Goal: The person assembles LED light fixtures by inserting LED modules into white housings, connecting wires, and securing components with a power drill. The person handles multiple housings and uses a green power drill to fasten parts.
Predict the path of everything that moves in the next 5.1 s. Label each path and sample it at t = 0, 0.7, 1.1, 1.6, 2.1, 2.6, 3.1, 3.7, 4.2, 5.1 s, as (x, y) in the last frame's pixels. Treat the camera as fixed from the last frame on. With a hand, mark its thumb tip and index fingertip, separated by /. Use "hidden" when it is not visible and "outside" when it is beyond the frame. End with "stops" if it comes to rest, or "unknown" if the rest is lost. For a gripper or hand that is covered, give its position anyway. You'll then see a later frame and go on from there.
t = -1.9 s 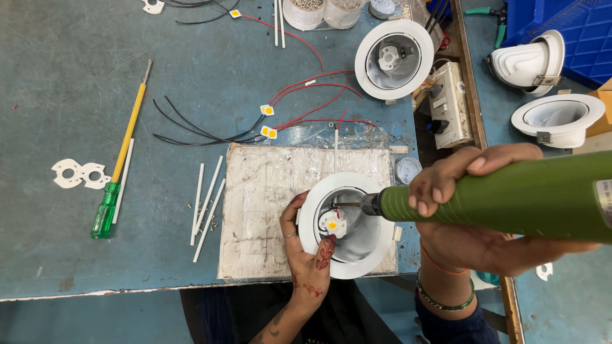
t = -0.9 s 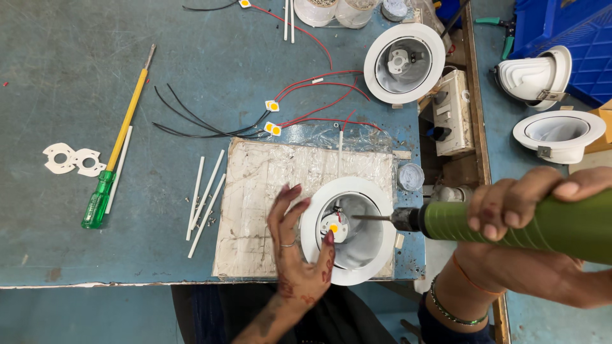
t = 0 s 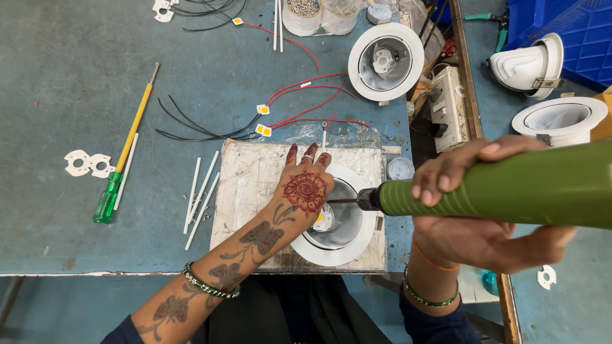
green power drill: (497, 191) (483, 190) (477, 189) (475, 187) (493, 200) (508, 208) (507, 206) (497, 209) stops
left hand: (317, 194)/(318, 189) (313, 193)/(317, 184) (308, 194)/(315, 186) (319, 200)/(319, 185) (319, 194)/(322, 183) (326, 187)/(326, 185) (324, 213)/(316, 197) (312, 208)/(311, 193) (308, 208)/(312, 193) (312, 211)/(315, 194)
right hand: (581, 238)/(481, 175) (533, 225)/(453, 167) (530, 231)/(452, 170) (533, 229)/(453, 170) (575, 251)/(484, 183) outside/(510, 190) outside/(537, 187) outside/(553, 183) stops

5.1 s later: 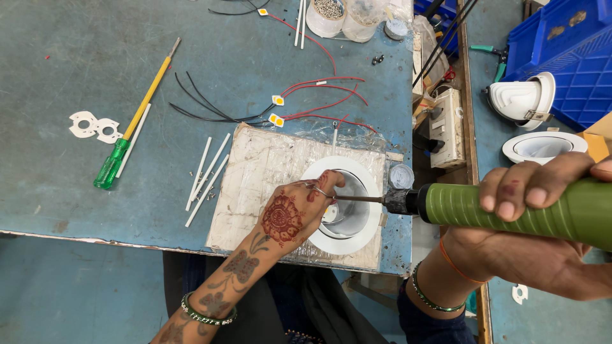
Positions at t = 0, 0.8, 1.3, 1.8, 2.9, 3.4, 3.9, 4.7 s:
green power drill: (516, 208) (514, 200) (500, 192) (506, 192) (495, 177) (487, 175) stops
left hand: (331, 200)/(336, 183) (326, 185)/(343, 155) (320, 181)/(334, 160) (323, 179)/(348, 144) (323, 185)/(346, 143) (326, 191)/(345, 144) (329, 194)/(349, 146) (331, 184)/(348, 147)
right hand: outside/(577, 187) outside/(532, 183) (578, 234)/(491, 175) (590, 239)/(507, 176) (547, 213)/(472, 160) (551, 213)/(472, 159) (550, 211)/(466, 156) (550, 219)/(468, 160)

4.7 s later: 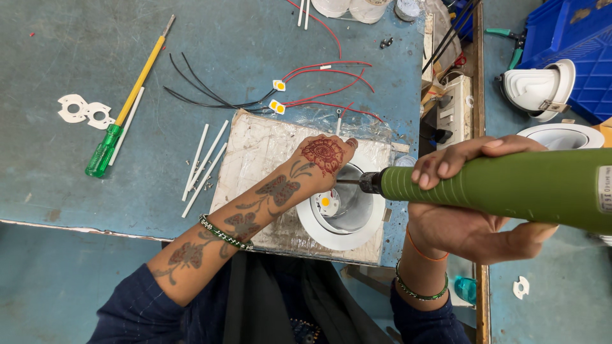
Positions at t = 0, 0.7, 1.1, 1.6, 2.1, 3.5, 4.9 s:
green power drill: (497, 184) (491, 185) (486, 183) (478, 187) (476, 186) (498, 183) (493, 162)
left hand: (331, 179)/(351, 141) (329, 180)/(346, 148) (330, 179)/(347, 151) (328, 187)/(335, 167) (337, 170)/(338, 166) (333, 181)/(339, 168) (330, 189)/(337, 174)
right hand: (571, 238)/(482, 166) (571, 230)/(480, 166) (567, 228)/(484, 165) (561, 229)/(482, 167) (560, 226)/(480, 166) (557, 223)/(473, 161) (540, 191)/(449, 149)

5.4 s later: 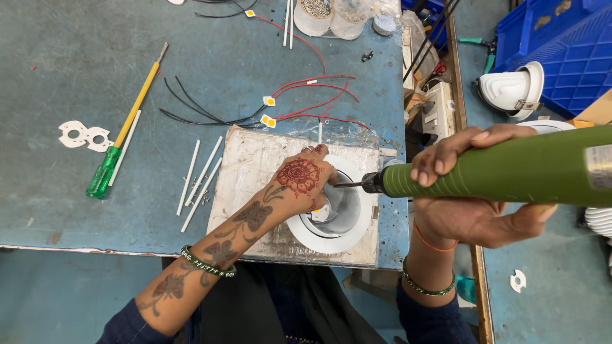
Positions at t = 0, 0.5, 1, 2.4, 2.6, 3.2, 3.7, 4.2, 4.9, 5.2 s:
green power drill: (497, 172) (481, 164) (476, 157) (545, 168) stops
white round light housing with LED: (329, 204) (330, 205) (330, 205) (327, 224) (322, 228) (312, 233) (305, 239) (310, 239) stops
left hand: (314, 197)/(331, 184) (317, 195)/(326, 186) (317, 193)/(323, 182) (316, 191)/(329, 173) (306, 191)/(326, 167) (311, 193)/(312, 167) (298, 241)/(271, 189) (296, 243)/(278, 192) stops
right hand: (563, 209)/(475, 156) (526, 194)/(447, 153) (516, 184)/(438, 147) (351, 213)/(418, 171) (321, 215)/(327, 159) (313, 209)/(300, 159) (309, 219)/(292, 174) (301, 224)/(296, 181) (311, 214)/(296, 179) (310, 215)/(290, 175)

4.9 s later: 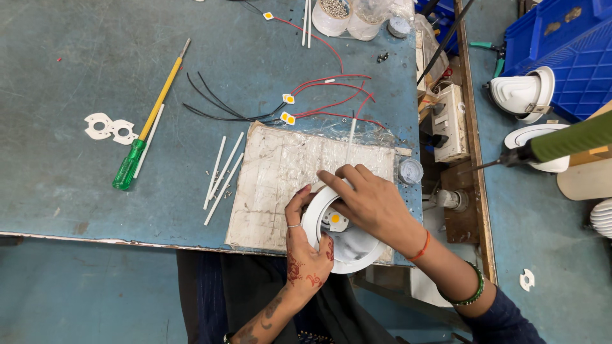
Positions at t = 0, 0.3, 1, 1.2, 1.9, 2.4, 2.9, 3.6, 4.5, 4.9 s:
white round light housing with LED: (344, 227) (343, 227) (329, 222) (293, 207) outside outside (20, 73) stops
white round light housing: (541, 148) (541, 148) (541, 148) (541, 148) (541, 148) (541, 148) (541, 148) (592, 153) (494, 267) (359, 213)
roll of clear tape: hidden hidden hidden hidden (334, 209) (339, 216) (340, 213) (312, 207) (312, 207) hidden
left hand: (323, 235)/(306, 188) (322, 235)/(304, 186) (304, 234)/(266, 186) (261, 223)/(217, 177) outside outside (213, 115)/(194, 80) (264, 96)/(273, 80) (423, 263)/(431, 224) (342, 215)/(330, 173)
right hand: (334, 208)/(321, 173) (333, 208)/(316, 169) (382, 193)/(373, 177) (342, 217)/(343, 193) (350, 218)/(368, 187) (355, 213)/(367, 188) (373, 207)/(375, 187) (582, 157)/(601, 155) (535, 291)/(543, 262) (471, 252)/(487, 220)

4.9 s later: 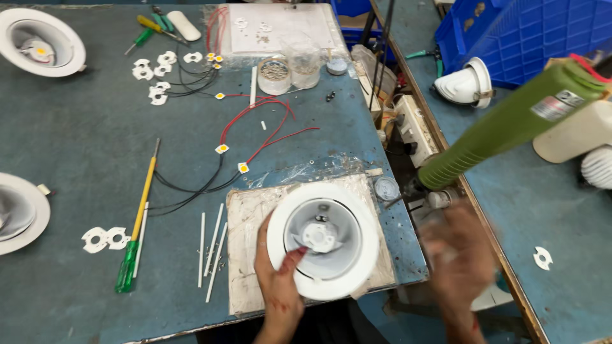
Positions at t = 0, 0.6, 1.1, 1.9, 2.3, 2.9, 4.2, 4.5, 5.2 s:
green power drill: (507, 124) (534, 146) (490, 172) (406, 175) (404, 183) (412, 188) (422, 182) (403, 174) (381, 180)
left hand: (297, 250)/(281, 214) (306, 222)/(290, 200) (300, 216)/(302, 199) (294, 235)/(316, 210) (290, 236)/(314, 207) (292, 236)/(316, 209) (306, 206)/(311, 189) (303, 205)/(310, 190) (298, 207)/(312, 198)
right hand: (426, 251)/(435, 216) (601, 161)/(523, 129) (589, 165)/(515, 133) (448, 212)/(396, 166) (455, 221)/(389, 175) (473, 223)/(397, 177) (473, 214)/(396, 165) (458, 205)/(386, 163) (458, 205)/(384, 164)

